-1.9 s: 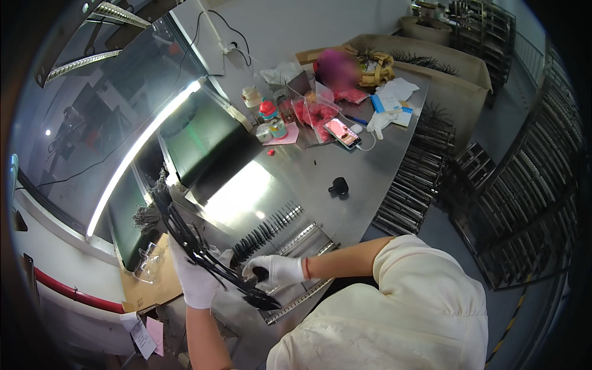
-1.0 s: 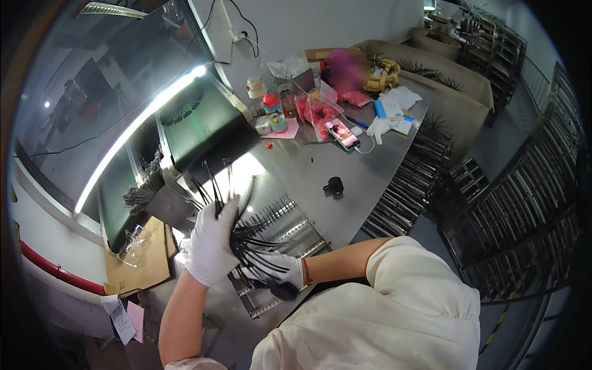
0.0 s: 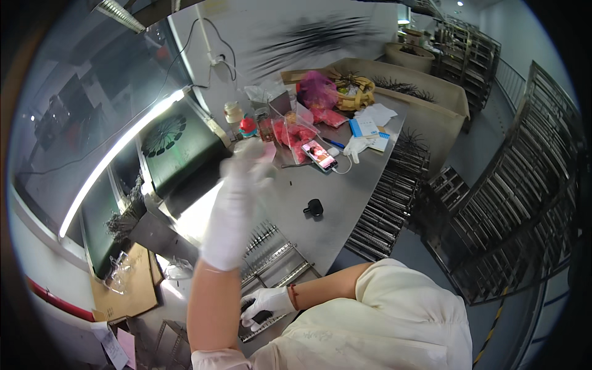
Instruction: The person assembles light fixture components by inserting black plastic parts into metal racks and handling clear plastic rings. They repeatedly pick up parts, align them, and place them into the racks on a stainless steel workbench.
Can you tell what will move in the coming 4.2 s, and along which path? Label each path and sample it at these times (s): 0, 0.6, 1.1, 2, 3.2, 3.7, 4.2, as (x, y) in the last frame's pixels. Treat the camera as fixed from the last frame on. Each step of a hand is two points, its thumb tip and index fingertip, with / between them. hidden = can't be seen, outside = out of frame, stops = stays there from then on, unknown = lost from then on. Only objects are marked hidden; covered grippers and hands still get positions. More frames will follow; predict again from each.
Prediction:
stack of black lenses: (259, 315) (246, 312) (236, 309) (198, 326) (224, 322) (161, 302) (171, 313)
left hand: (210, 174)/(236, 155) (268, 312)/(281, 309) (260, 317)/(261, 307) (256, 325)/(256, 311) (250, 329)/(253, 322) (238, 319)/(239, 311) (252, 317)/(247, 310)
right hand: (244, 315)/(237, 311) (262, 326)/(246, 315) (255, 319)/(232, 299) (249, 328)/(223, 303) (245, 332)/(224, 310) (237, 295)/(218, 280) (228, 302)/(217, 295)

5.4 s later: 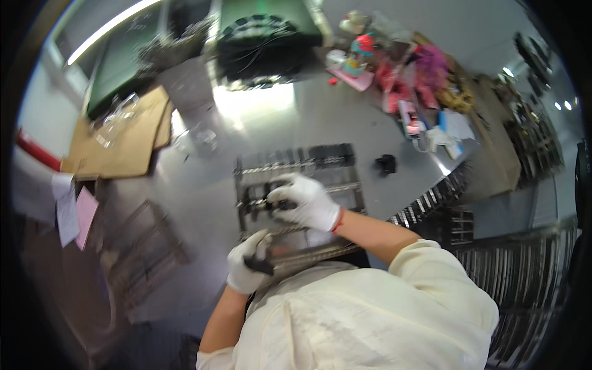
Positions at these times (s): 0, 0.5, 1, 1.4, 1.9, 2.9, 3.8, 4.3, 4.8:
left hand: (265, 242)/(265, 231) (253, 242)/(258, 233) (251, 231)/(255, 217) (245, 219)/(250, 194) (232, 226)/(230, 205) (256, 240)/(262, 229) (291, 229)/(299, 232) (285, 229)/(293, 231) (328, 206)/(335, 178)
right hand: (279, 210)/(275, 197) (278, 214)/(269, 201) (316, 207)/(310, 181) (315, 205)/(314, 169) (269, 211)/(264, 183) (277, 269)/(247, 222) (309, 206)/(303, 196) (336, 203)/(329, 185) (348, 202)/(344, 171)

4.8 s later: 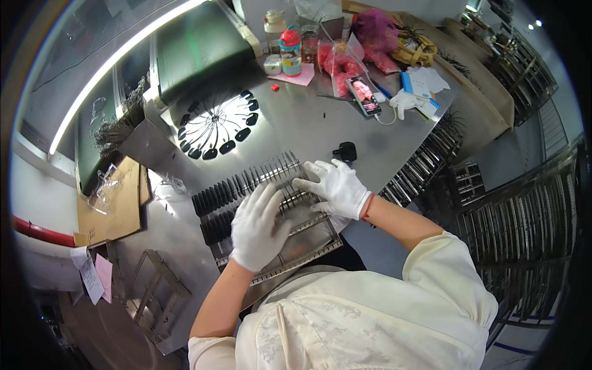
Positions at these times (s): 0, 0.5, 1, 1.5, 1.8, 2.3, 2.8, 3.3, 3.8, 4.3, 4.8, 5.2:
stack of black lenses: (227, 224) (227, 224) (227, 224) (227, 224) (227, 224) (227, 224) (227, 224) (260, 197) (255, 191) (258, 186) (245, 188) (239, 194)
metal rack holding black lenses: (268, 220) (268, 220) (268, 220) (268, 220) (268, 220) (268, 220) (268, 220) (276, 215) (269, 212) (269, 207) (256, 206) (250, 208)
thin metal rod: hidden hidden hidden hidden hidden (96, 258) (163, 246) (169, 222) (201, 227) hidden hidden hidden
left hand: (284, 219)/(279, 193) (215, 247)/(194, 217) (274, 187)/(266, 158) (160, 199)/(145, 183) (109, 132)/(105, 136) (70, 245)/(77, 239) (141, 247)/(150, 245) (143, 213)/(154, 218) (173, 237)/(183, 231) (209, 218)/(219, 220) (205, 223)/(207, 219) (188, 220)/(199, 219)
right hand: (313, 207)/(298, 178) (290, 271)/(295, 253) (274, 261)/(285, 249) (292, 255)/(305, 244) (296, 253)/(303, 242) (289, 258)/(298, 246) (312, 251)/(315, 241) (327, 250)/(333, 238) (309, 253)/(329, 233) (302, 250)/(317, 232) (291, 248)/(301, 235) (276, 248)/(287, 235)

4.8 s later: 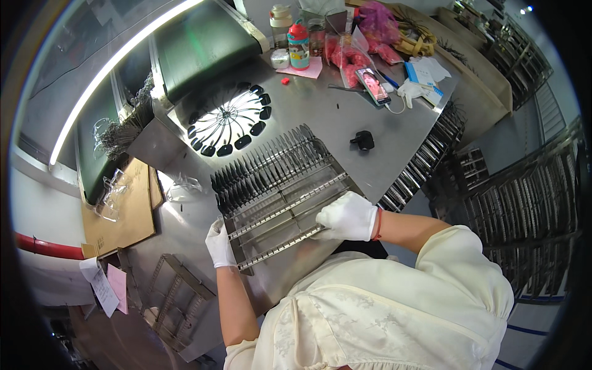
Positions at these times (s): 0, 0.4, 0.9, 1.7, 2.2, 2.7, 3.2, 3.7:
metal rack holding black lenses: (282, 197) (275, 200) (278, 198) (261, 193) stops
spoked wheel of black lenses: (228, 117) (228, 117) (228, 117) (230, 122) (267, 151) (253, 157) stops
empty metal rack: (176, 299) (176, 299) (176, 299) (176, 299) (176, 299) (168, 307) (177, 298) (180, 298)
left hand: (224, 219)/(225, 215) (206, 218)/(216, 216) (219, 226)/(213, 216) (233, 240)/(228, 232) (238, 212)/(234, 204) (193, 315)/(177, 315) (214, 313)/(206, 315) (217, 311)/(210, 314)
right hand: (320, 237)/(329, 224) (303, 238)/(312, 226) (299, 166)/(297, 151) (239, 112)/(240, 111) (294, 161)/(293, 153) (163, 212)/(166, 207) (113, 190)/(117, 173) (123, 206)/(119, 187)

